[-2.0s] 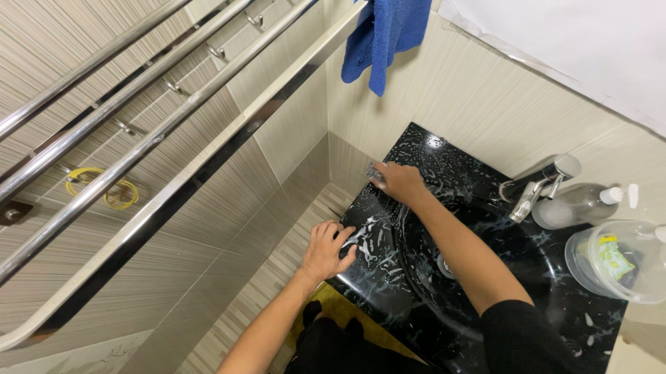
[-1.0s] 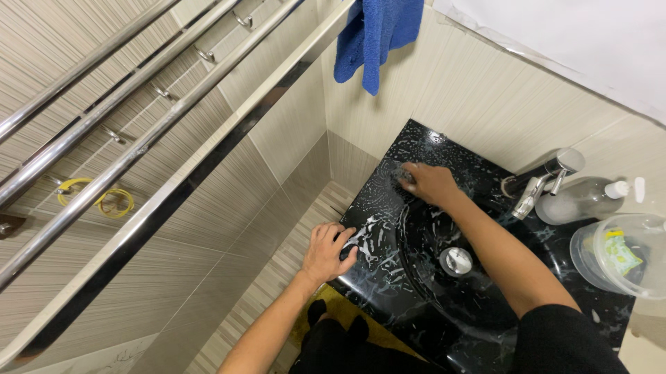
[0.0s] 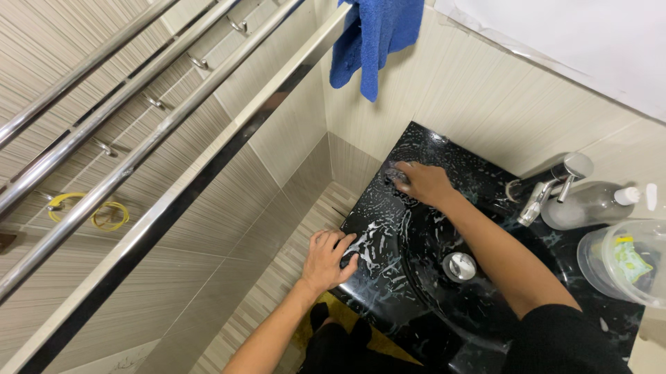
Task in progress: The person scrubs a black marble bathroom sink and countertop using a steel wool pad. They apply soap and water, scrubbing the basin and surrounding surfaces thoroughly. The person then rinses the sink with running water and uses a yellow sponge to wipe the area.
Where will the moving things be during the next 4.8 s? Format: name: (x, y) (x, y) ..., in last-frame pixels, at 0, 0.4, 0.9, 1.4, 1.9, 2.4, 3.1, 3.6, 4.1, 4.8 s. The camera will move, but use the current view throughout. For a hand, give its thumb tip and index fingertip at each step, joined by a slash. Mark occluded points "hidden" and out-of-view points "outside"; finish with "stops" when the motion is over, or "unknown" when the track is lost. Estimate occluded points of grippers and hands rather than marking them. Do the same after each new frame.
gray steel wool pad: (396, 175) (405, 144) (412, 128) (378, 187) (398, 170) (425, 150) (450, 171) (400, 211) (374, 226) (382, 246)
left hand: (356, 256)/(354, 235) (356, 255)/(353, 234) (356, 253)/(354, 232) (356, 254)/(353, 232) (356, 256)/(352, 230) (357, 257)/(353, 231) (357, 259)/(353, 233) (356, 258)/(353, 233) (337, 262)/(332, 240) (326, 269)/(324, 250)
right hand: (396, 181)/(398, 165) (401, 151)/(406, 137) (415, 135)/(416, 122) (379, 193)/(376, 175) (404, 177)/(401, 160) (430, 159)/(428, 142) (450, 176)/(459, 163) (397, 215)/(403, 199) (391, 237)/(382, 217) (401, 253)/(389, 232)

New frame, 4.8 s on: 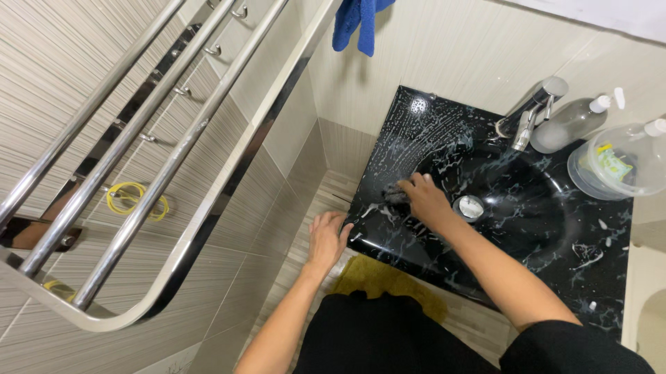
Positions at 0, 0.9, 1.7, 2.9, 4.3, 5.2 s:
gray steel wool pad: (395, 196) (379, 186) (381, 181) (374, 217) (381, 252) (398, 246)
left hand: (351, 226)/(344, 210) (375, 196)/(382, 176) (367, 182)/(386, 169) (360, 219)/(377, 206) (365, 258)/(385, 244) (397, 208)/(420, 196)
right hand: (413, 198)/(398, 181) (456, 232)/(454, 228) (455, 233)/(453, 229) (460, 234)/(457, 230) (463, 239)/(460, 235) (466, 241)/(463, 235)

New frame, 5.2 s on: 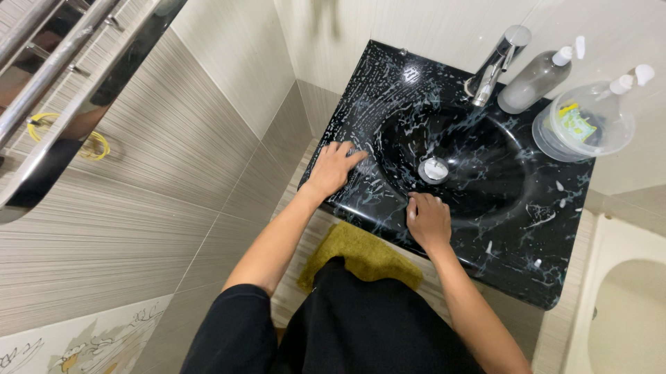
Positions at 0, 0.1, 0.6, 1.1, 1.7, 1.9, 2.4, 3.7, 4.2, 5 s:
gray steel wool pad: (341, 201) (343, 201) (352, 197) (357, 218) (368, 201) (364, 210) (369, 212) (420, 202) (391, 198) (349, 178)
left hand: (344, 165)/(367, 153) (348, 160)/(370, 147) (343, 192)/(368, 186) (341, 217)/(366, 209) (359, 210)/(381, 196) (351, 221)/(377, 211) (358, 224)/(383, 212) (423, 219)/(425, 202) (396, 209)/(399, 189) (356, 194)/(356, 175)
right hand: (411, 200)/(410, 194) (412, 201)/(412, 194) (412, 201)/(412, 195) (414, 203)/(414, 196) (415, 204)/(414, 196) (415, 204)/(415, 196) (416, 205)/(416, 197) (481, 220)/(481, 209) stops

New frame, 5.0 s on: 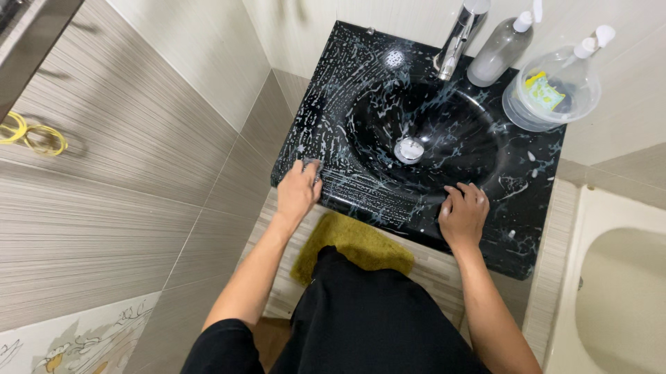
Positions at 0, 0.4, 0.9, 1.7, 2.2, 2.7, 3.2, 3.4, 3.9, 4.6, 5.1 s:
gray steel wool pad: (311, 166) (357, 194) (315, 178) (292, 169) (424, 203) (334, 163) (310, 145) (372, 163) (337, 134) (358, 115) (315, 114)
left hand: (320, 182)/(318, 163) (359, 208)/(362, 187) (318, 188)/(317, 171) (302, 186)/(298, 164) (424, 223)/(428, 201) (338, 180)/(338, 161) (317, 159)/(315, 144) (378, 179)/(377, 165) (343, 148)/(342, 131) (362, 128)/(359, 114) (319, 129)/(319, 110)

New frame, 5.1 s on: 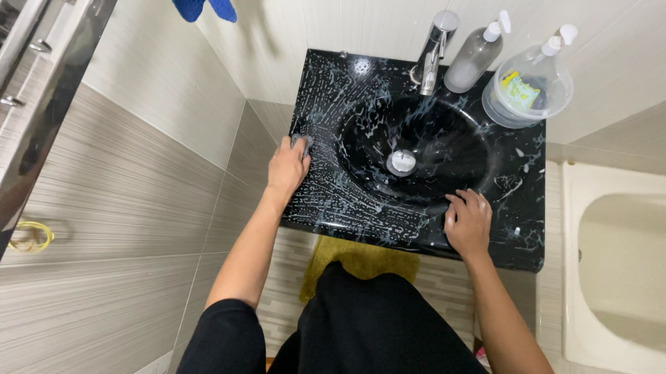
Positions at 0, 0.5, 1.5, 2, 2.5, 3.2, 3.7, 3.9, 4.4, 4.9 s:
gray steel wool pad: (302, 142) (266, 197) (406, 228) (371, 224) (371, 228) (388, 228) (378, 221) (354, 213) (337, 218) (330, 220)
left hand: (309, 156)/(306, 138) (272, 214)/(273, 192) (382, 246)/(379, 236) (286, 192)/(278, 179) stops
right hand: (452, 207)/(449, 197) (452, 205)/(449, 195) (410, 233)/(411, 217) (367, 240)/(375, 214) (368, 239)/(376, 216) (383, 237)/(390, 214) (372, 232)/(379, 207) (352, 229)/(356, 202) (338, 233)/(339, 204) (331, 235)/(334, 208)

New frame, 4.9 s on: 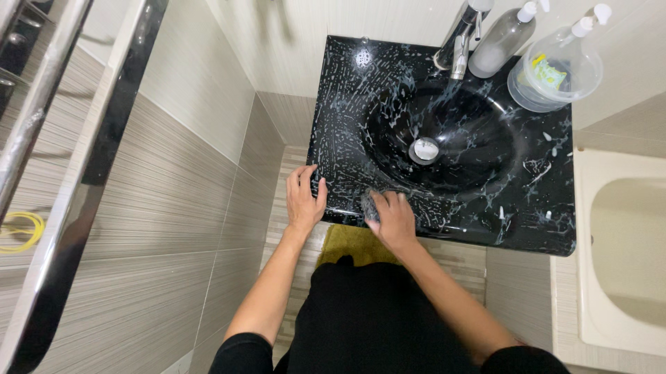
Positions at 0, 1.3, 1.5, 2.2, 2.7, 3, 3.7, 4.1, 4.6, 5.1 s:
gray steel wool pad: (370, 206) (361, 172) (341, 185) (357, 175) (352, 160) (320, 167) (329, 163) (330, 184) (330, 181) (328, 191)
left hand: (323, 181)/(314, 166) (316, 179)/(306, 165) (313, 180)/(306, 165) (312, 181)/(302, 167) (316, 193)/(300, 179) (310, 194)/(290, 179) (299, 197)/(280, 180) (292, 199)/(276, 182) (288, 203)/(274, 187) (287, 203)/(272, 185)
right hand: (370, 221)/(375, 193) (362, 185)/(359, 158) (349, 200)/(339, 173) (366, 184)/(352, 160) (361, 169)/(344, 151) (333, 178)/(316, 158) (337, 174)/(320, 153) (340, 194)/(319, 175) (340, 196)/(320, 176) (336, 203)/(315, 185)

